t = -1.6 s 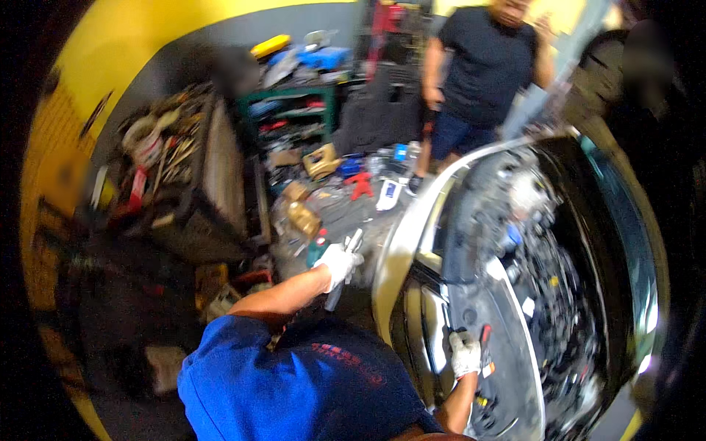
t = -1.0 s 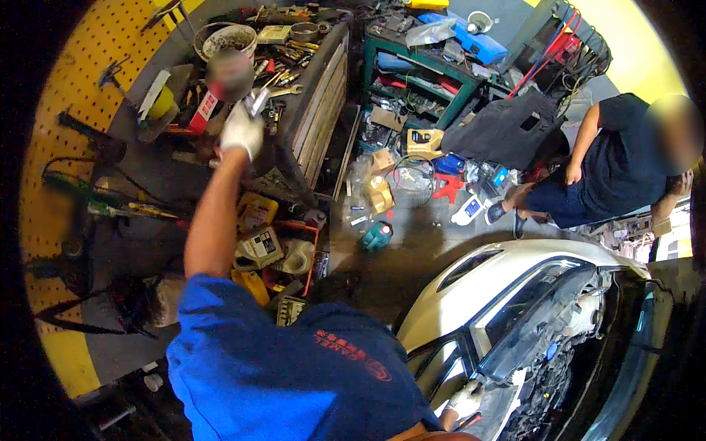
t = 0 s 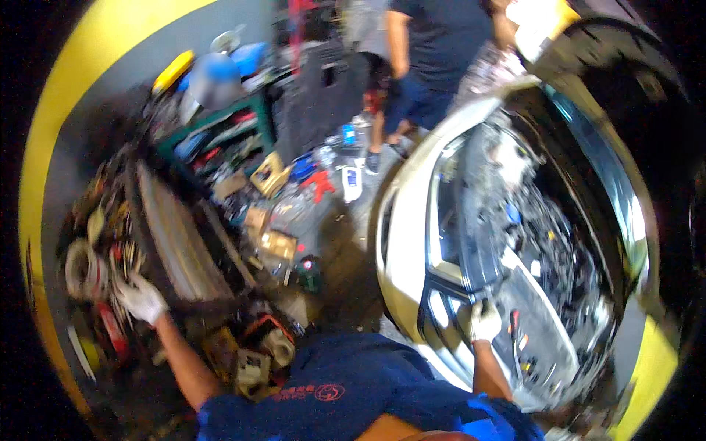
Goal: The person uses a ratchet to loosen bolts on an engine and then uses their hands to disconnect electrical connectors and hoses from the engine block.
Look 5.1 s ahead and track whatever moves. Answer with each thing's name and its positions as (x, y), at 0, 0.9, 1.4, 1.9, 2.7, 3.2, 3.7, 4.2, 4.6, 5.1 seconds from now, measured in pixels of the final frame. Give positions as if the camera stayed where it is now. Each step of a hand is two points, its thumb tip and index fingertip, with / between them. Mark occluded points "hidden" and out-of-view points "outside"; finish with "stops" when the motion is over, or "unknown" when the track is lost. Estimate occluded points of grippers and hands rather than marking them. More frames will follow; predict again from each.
flexible metal pickup tool with red handle: (517, 364) (517, 364) (519, 381) (524, 395) (376, 324) (324, 348) hidden hidden hidden hidden
left hand: (133, 265)/(121, 269) (443, 298)/(445, 289) (498, 354)/(506, 351) (492, 382)/(501, 378) (371, 339)/(365, 341) (315, 387)/(313, 389) (293, 390)/(295, 389) (301, 410)/(299, 406) (313, 409)/(309, 407) (309, 402)/(304, 401)
right hand: (480, 303)/(483, 303) (494, 398)/(490, 398) (536, 384)/(537, 385) (578, 389)/(575, 387) (385, 253)/(386, 259) (352, 260)/(353, 263) (392, 295)/(395, 294) (402, 311)/(404, 312) (405, 310)/(407, 311) (411, 321)/(411, 322)

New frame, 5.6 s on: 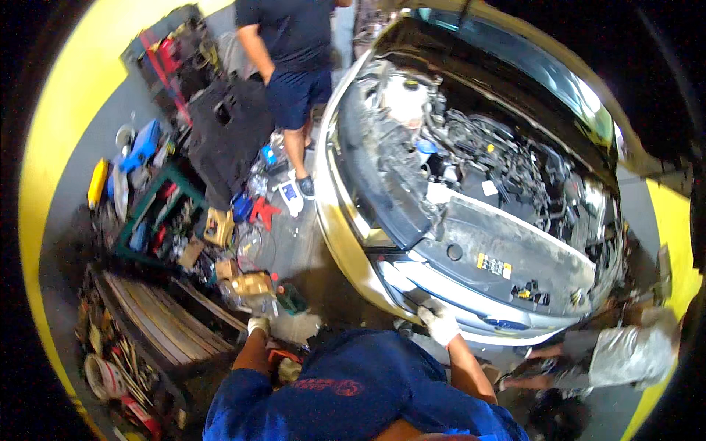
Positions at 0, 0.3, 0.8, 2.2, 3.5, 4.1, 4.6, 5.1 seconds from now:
left hand: (268, 324)/(265, 322) (299, 281)/(297, 280) (323, 335)/(321, 339) (631, 165)/(651, 126) (494, 123)/(490, 97) (523, 222)/(520, 215) (526, 220)/(520, 218) (519, 253)/(515, 258)
right hand: (419, 310)/(421, 308) (450, 328)/(449, 328) (489, 305)/(487, 307) (534, 276)/(532, 273) (532, 227)/(534, 229) (534, 237)/(536, 234) (532, 240)/(534, 238) (502, 193)/(503, 188)

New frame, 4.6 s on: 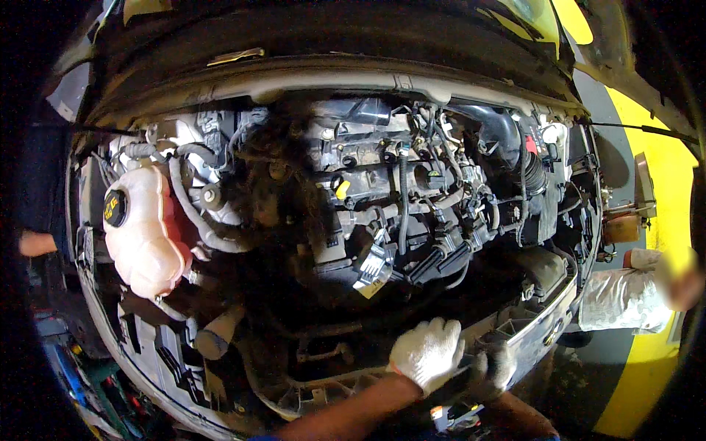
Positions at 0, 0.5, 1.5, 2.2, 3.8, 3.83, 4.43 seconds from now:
black ignition coil: (329, 234) (329, 234) (302, 242) (317, 127) (319, 140) (319, 140) (320, 133)
left hand: (462, 342)/(450, 335) (458, 379)/(454, 375) (466, 379)/(467, 372) (469, 378)/(469, 372) (471, 374)/(468, 367) (473, 374)/(472, 368) (482, 375)/(482, 371)
right hand: (478, 355)/(483, 346) (405, 300)/(405, 284) (329, 261)/(308, 240) (315, 141)/(319, 109) (323, 156)/(320, 156) (325, 156)/(319, 156) (331, 145)/(329, 141)

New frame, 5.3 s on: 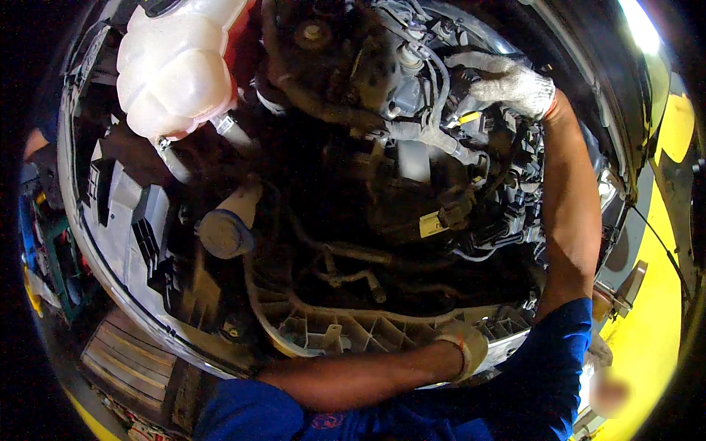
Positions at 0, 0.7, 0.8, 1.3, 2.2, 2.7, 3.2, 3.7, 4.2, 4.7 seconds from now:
black ignition coil: (462, 79) (462, 69) (461, 65) (454, 64) (458, 69) (432, 66) (449, 51) (449, 64) (427, 60) (484, 90)
left hand: (467, 359)/(466, 349) (466, 360)/(465, 355) (466, 359)/(465, 353) (466, 357)/(464, 351) (456, 360)/(459, 351) (453, 349)/(456, 338) (451, 344)/(455, 334) (451, 352)/(457, 344) (452, 344)/(457, 336) (455, 346)/(454, 337)
right hand: (471, 88)/(449, 61) (463, 77)/(449, 55) (453, 67)/(447, 56) (442, 59)/(442, 53) (444, 59)/(455, 73) (433, 61)/(439, 65) (432, 57)/(446, 61) (434, 61)/(441, 69) (422, 79)/(422, 78) (499, 77)/(503, 91)

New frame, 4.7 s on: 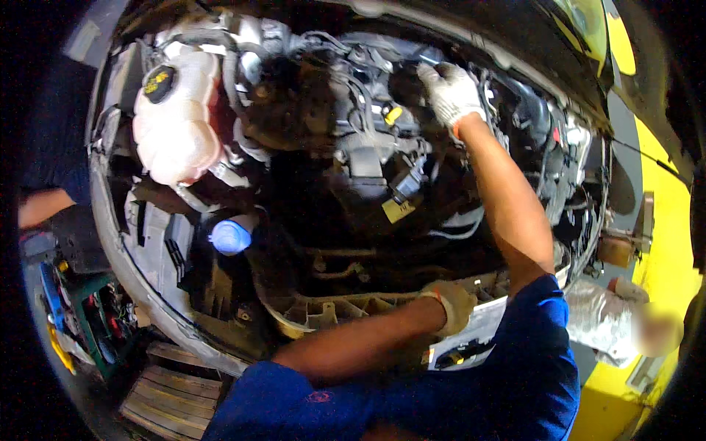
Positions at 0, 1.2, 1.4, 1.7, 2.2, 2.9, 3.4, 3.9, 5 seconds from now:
black ignition coil: (409, 183) (406, 73) (412, 56) (401, 57) (411, 80) (411, 68) (415, 66) (412, 67) (425, 78)
left hand: (458, 317)/(457, 310) (460, 317)/(462, 308) (458, 318)/(461, 310) (459, 318)/(462, 311) (462, 318)/(465, 307) (469, 321)/(471, 315) (463, 324)/(469, 312) stops
right hand: (405, 70)/(421, 80) (429, 97)/(430, 92) (407, 66)/(431, 60) (375, 76)/(414, 58) (428, 79)/(417, 61) (425, 87)/(415, 84) (413, 79)/(412, 84) (410, 82)/(408, 83) (412, 83)/(419, 78)

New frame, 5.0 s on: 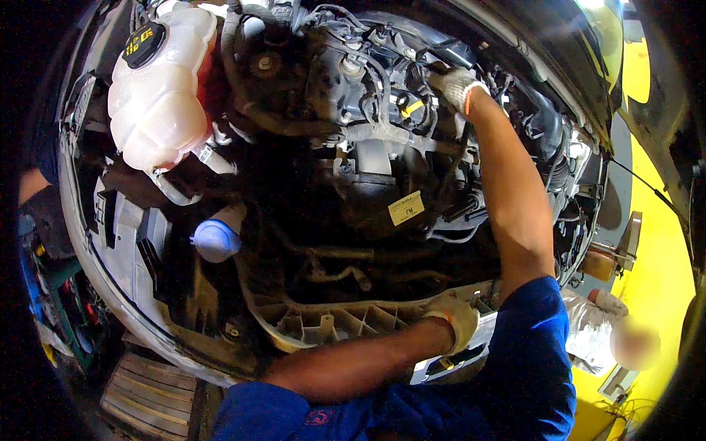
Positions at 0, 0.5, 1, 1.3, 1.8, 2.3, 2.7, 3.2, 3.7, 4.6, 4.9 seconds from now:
black ignition coil: (438, 75) (423, 80) (455, 97) hidden hidden hidden hidden hidden hidden hidden hidden
black ignition coil: (459, 207) (459, 207) (459, 207) (450, 211) (510, 106) (481, 101) (483, 105) (444, 78) (450, 73) (464, 96) (461, 95)
left hand: (459, 331)/(459, 324) (453, 336)/(452, 330) (455, 326)/(451, 311) (452, 328)/(449, 315) (461, 322)/(457, 307) (447, 147)/(437, 135) (453, 150)/(444, 131) (454, 149)/(452, 122) (450, 147)/(448, 124) stops
right hand: (424, 78)/(430, 73) (430, 85)/(437, 96) (477, 121)/(477, 118) (444, 225)/(446, 199) (509, 103)/(493, 98) (483, 126)/(473, 94) (484, 129)/(481, 104) (454, 95)/(455, 92) (444, 77)/(456, 73) (456, 108)/(469, 85) (453, 106)/(462, 88)

